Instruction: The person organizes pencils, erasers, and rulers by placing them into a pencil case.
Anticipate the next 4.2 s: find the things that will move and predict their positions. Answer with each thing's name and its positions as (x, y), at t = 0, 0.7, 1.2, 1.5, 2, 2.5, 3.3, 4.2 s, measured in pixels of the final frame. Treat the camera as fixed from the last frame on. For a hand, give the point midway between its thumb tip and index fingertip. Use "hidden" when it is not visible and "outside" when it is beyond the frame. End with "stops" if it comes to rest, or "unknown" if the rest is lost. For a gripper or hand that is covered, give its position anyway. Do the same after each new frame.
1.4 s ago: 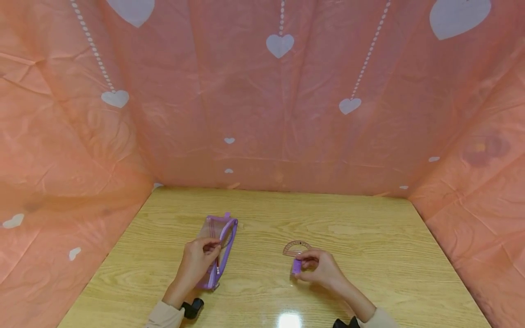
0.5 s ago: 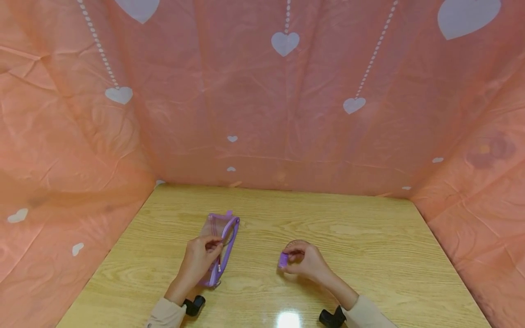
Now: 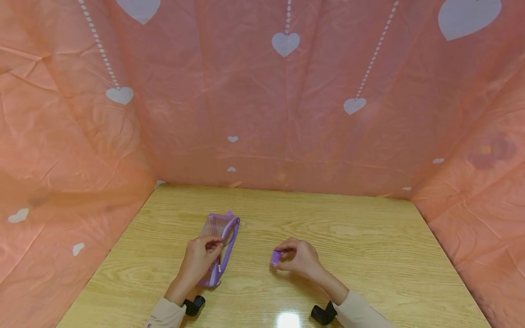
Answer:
small purple eraser: (276, 259) (266, 256) (255, 252) (250, 250) (240, 249) (235, 250) (228, 254) (225, 254)
right hand: (271, 260) (261, 257) (250, 254) (245, 251) (236, 250) (231, 251) (225, 255) (220, 256)

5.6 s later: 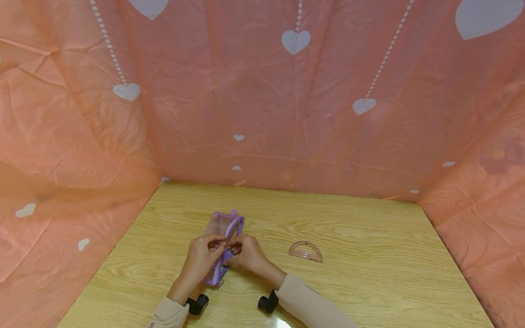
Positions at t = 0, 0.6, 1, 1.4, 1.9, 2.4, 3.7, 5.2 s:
right hand: (221, 256) (229, 254) (236, 251) (243, 246) (255, 239) (266, 236) (288, 234) (301, 243)

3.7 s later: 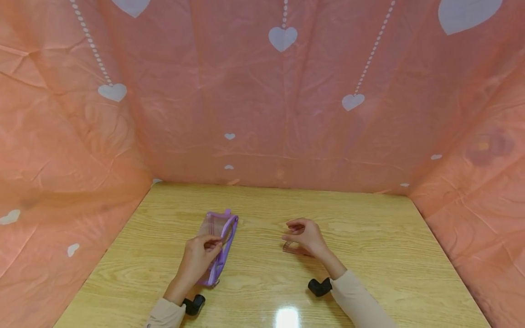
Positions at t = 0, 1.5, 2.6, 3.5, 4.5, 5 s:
right hand: (282, 231) (295, 240) (296, 246) (296, 245) (299, 245) (301, 245)

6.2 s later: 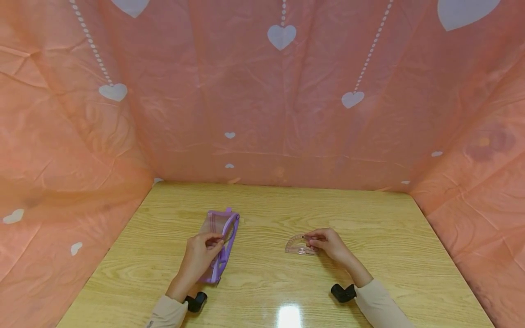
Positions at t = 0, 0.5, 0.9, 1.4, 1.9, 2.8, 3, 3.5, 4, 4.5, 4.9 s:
clear pink protractor: (301, 245) (301, 246) (298, 247) (291, 247) (285, 244) (278, 244) (276, 243) (271, 242) (260, 240) (252, 239) (246, 237)
right hand: (304, 239) (305, 241) (302, 243) (298, 244) (293, 243) (286, 241) (284, 240) (276, 240) (265, 239) (257, 238) (252, 237)

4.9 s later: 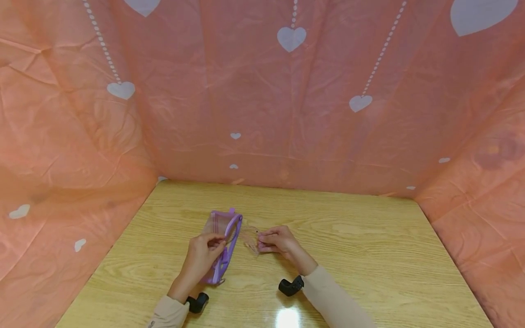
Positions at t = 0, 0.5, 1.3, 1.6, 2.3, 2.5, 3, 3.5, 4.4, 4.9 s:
clear pink protractor: (249, 239) (245, 236) (239, 235) (236, 233) (234, 233) (232, 233) (229, 234) (228, 234) hidden hidden
right hand: (255, 239) (249, 235) (243, 232) (239, 231) (237, 230) (236, 230) (233, 230) stops

